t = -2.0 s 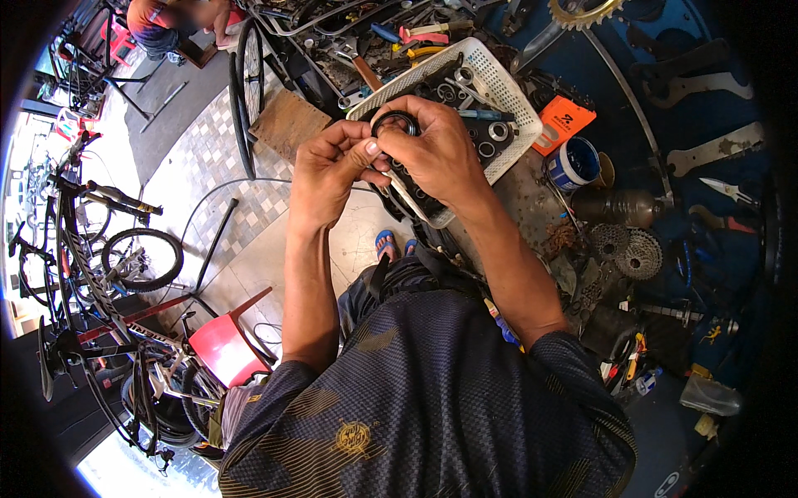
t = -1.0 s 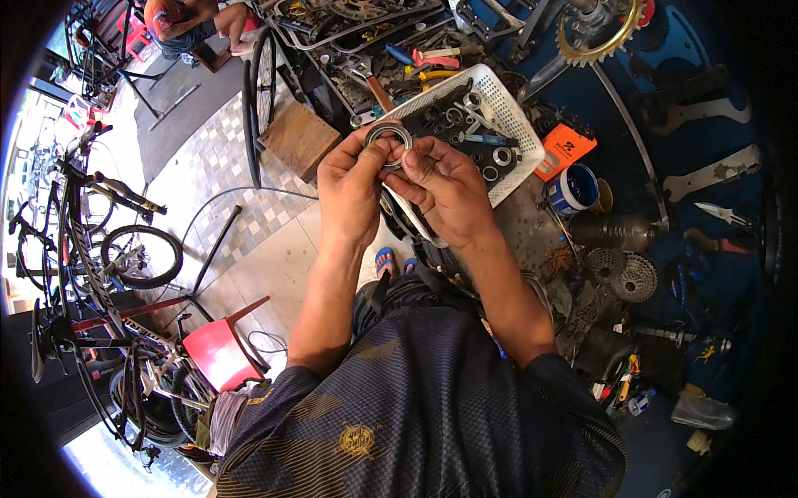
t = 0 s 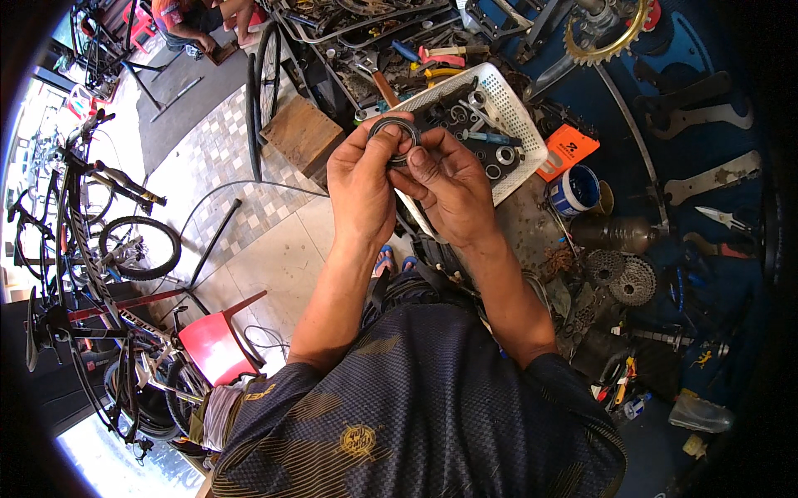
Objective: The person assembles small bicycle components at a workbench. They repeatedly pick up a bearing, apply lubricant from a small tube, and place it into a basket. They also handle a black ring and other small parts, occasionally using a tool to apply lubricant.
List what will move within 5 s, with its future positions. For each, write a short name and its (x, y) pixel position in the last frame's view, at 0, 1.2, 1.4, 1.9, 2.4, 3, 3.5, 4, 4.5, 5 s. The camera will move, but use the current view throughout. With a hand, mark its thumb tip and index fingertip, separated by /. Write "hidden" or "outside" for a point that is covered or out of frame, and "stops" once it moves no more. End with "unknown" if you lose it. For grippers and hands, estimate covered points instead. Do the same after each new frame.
black metal bearing ring: (393, 141) (396, 137) (395, 137) (390, 138) (405, 128) (398, 134) (403, 132) (415, 156) (388, 202) (403, 192)
left hand: (391, 128)/(404, 117) (397, 122)/(409, 115) (399, 123)/(409, 115) (399, 123)/(410, 119) (405, 125)/(415, 107) (405, 125)/(414, 110) (398, 119)/(417, 112) (393, 161)/(400, 149) (379, 210)/(379, 206) (394, 206)/(397, 167)
right hand: (416, 151)/(411, 145) (420, 149)/(414, 144) (419, 149)/(415, 145) (409, 156)/(408, 151) (433, 138)/(420, 134) (422, 146)/(415, 138) (426, 145)/(421, 138) (437, 157)/(426, 149) (452, 206)/(461, 190) (569, 197)/(590, 182)

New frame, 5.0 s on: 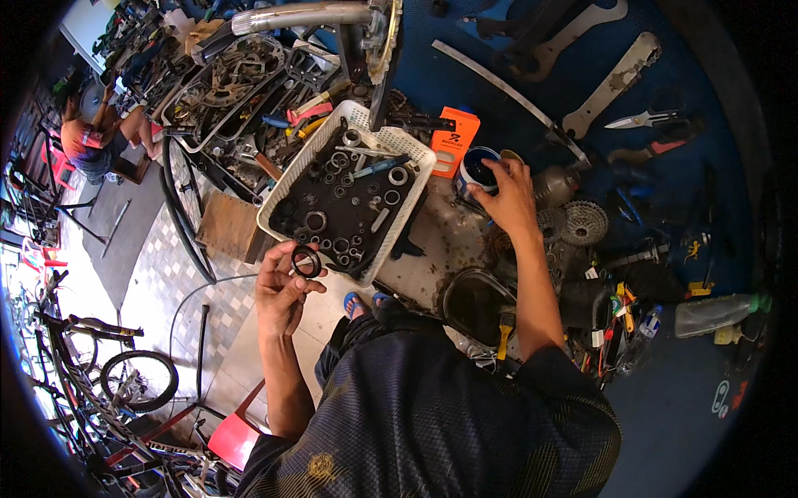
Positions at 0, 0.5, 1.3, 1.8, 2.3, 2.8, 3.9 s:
black metal bearing ring: (305, 261) (304, 256) (309, 243) (315, 251) (308, 253) stops
teal grease syringe: (379, 167) (365, 173) (398, 165) (376, 193) (348, 201) (341, 197) (373, 198)
left hand: (303, 278)/(293, 242) (288, 276)/(294, 231) (296, 256)/(298, 218) (281, 265)/(314, 223) (279, 277)/(294, 216) (277, 275)/(292, 217) (303, 284)/(292, 220)
right hand: (471, 185)/(487, 160) (378, 178)/(363, 167) (431, 139)/(414, 113) (467, 109)/(411, 186) (420, 110)/(369, 194) (404, 110)/(366, 183) (438, 105)/(408, 178)

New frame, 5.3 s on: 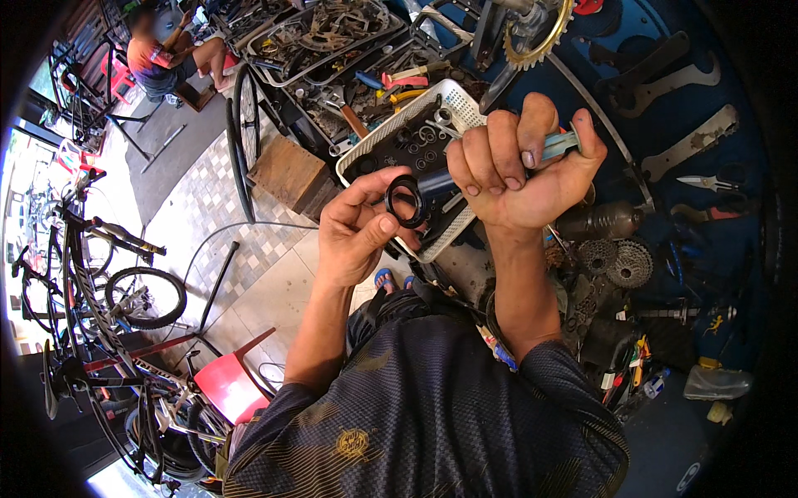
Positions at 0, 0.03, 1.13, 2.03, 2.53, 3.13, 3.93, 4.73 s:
black metal bearing ring: (407, 202) (406, 202) (411, 196) (369, 201) (381, 197) (385, 197) stops
teal grease syringe: (496, 164) (496, 164) (490, 153) (504, 213) hidden hidden (509, 205) (509, 205)
left hand: (389, 218)/(397, 170) (388, 216)/(399, 170) (371, 184)/(414, 191) (355, 212)/(362, 176) (355, 188)/(388, 179) (371, 197)/(383, 175) (385, 218)/(381, 175) (382, 191)/(392, 172)
right hand: (594, 111)/(538, 162) (595, 111)/(539, 161) (592, 103)/(530, 151) (501, 212)/(512, 194) (474, 199)/(452, 173) (433, 204)/(392, 193) (456, 223)/(394, 199) (426, 210)/(390, 190)

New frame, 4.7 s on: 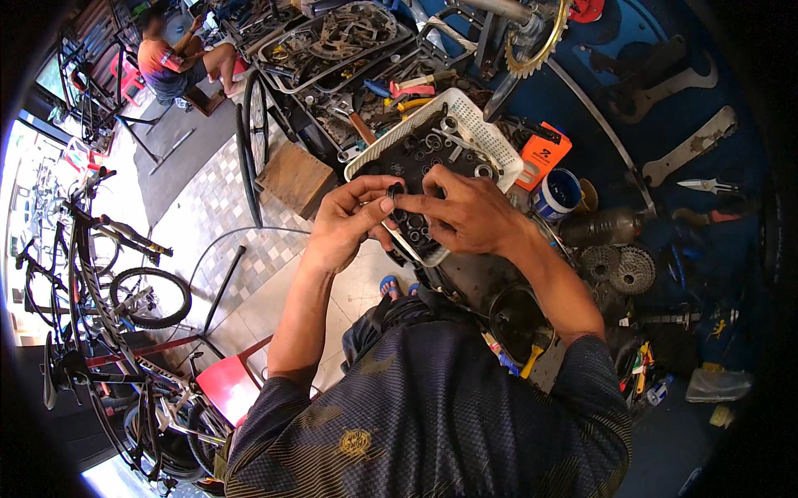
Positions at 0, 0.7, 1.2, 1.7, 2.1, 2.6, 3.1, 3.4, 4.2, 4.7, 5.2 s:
black metal bearing ring: (394, 202) (390, 196) (391, 198) (385, 195) (390, 203) (378, 196) (394, 181) (424, 149) (337, 212) (359, 236) (368, 231)
left hand: (389, 201)/(398, 183) (391, 217)/(389, 174) (386, 209)/(391, 180) (385, 216)/(384, 170) (389, 227)/(388, 180) (357, 188)/(380, 179) (390, 186)/(391, 156) (418, 159)/(415, 127) (323, 217)/(330, 198) (343, 241)/(353, 220) (350, 236)/(362, 214)
right hand: (431, 220)/(397, 200) (459, 237)/(407, 199) (432, 219)/(395, 198) (424, 256)/(399, 208) (463, 220)/(400, 210) (441, 223)/(419, 183) (447, 214)/(406, 184) (470, 202)/(435, 162) (477, 184)/(470, 161) (460, 192)/(464, 187) (454, 193)/(461, 190)

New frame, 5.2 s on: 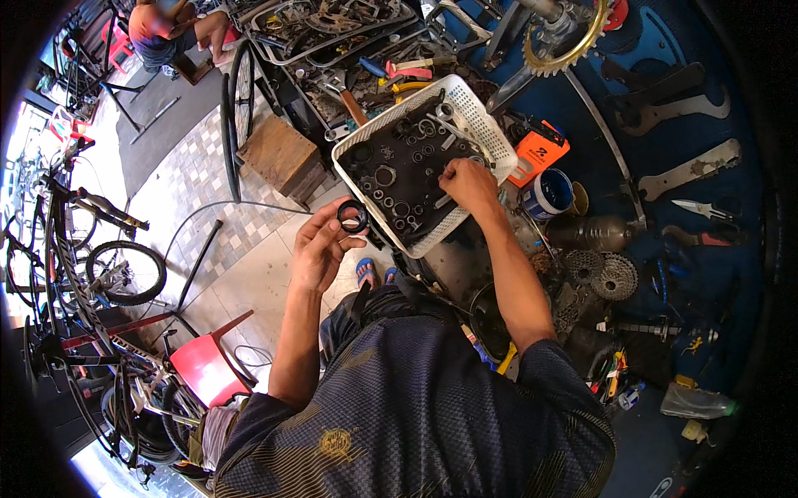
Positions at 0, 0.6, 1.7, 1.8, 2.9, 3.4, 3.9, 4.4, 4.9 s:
black metal bearing ring: (353, 217) (379, 193) (376, 195) (376, 195) (370, 207) (362, 193) (345, 189) (365, 187) (381, 183)
left hand: (334, 221)/(347, 198) (358, 198)/(372, 176) (367, 199)/(373, 175) (368, 199)/(371, 175) (352, 216)/(361, 188) (346, 212)/(350, 172) (313, 190)/(346, 164) (341, 189)/(359, 165) (364, 190)/(374, 168)
right hand: (443, 182)/(450, 180) (396, 185)/(407, 180) (388, 191)/(397, 178) (388, 192)/(397, 179) (417, 170)/(420, 160) (410, 169)/(403, 157) (412, 170)/(407, 153) (408, 170)/(403, 153) (400, 169)/(403, 142)

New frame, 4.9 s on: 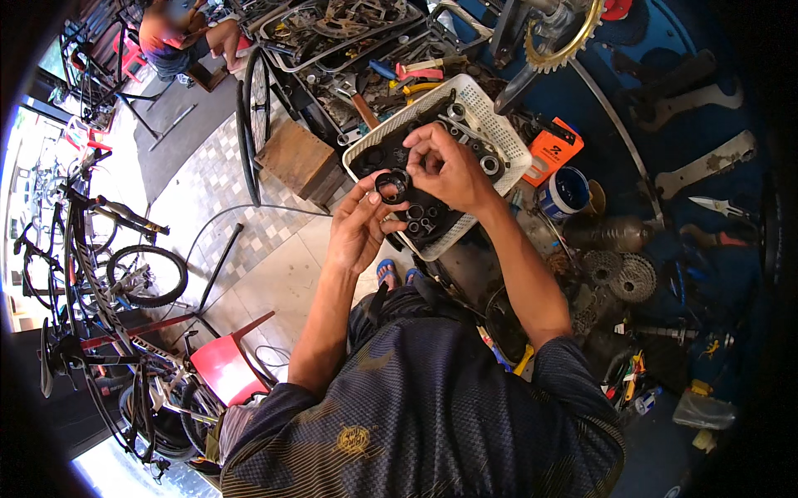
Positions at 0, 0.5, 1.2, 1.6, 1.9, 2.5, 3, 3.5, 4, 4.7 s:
black metal bearing ring: (391, 187) (402, 187) (402, 199) (401, 215) (386, 216) (382, 206) (385, 200) (395, 187) (405, 182) (405, 185)
left hand: (375, 195)/(385, 172) (392, 197)/(395, 172) (394, 209)/(397, 178) (386, 218)/(396, 197) (371, 220)/(384, 200) (368, 215)/(377, 190) (372, 211)/(379, 184) (380, 195)/(388, 173) (405, 194)/(400, 165) (404, 200)/(397, 166)
right hand: (411, 172)/(413, 145) (407, 184)/(401, 158) (409, 190)/(405, 151) (412, 184)/(409, 161) (415, 162)/(406, 140) (412, 158)/(398, 138) (414, 165)/(402, 145) (421, 161)/(425, 136) (415, 179)/(422, 150) (409, 179)/(414, 145)

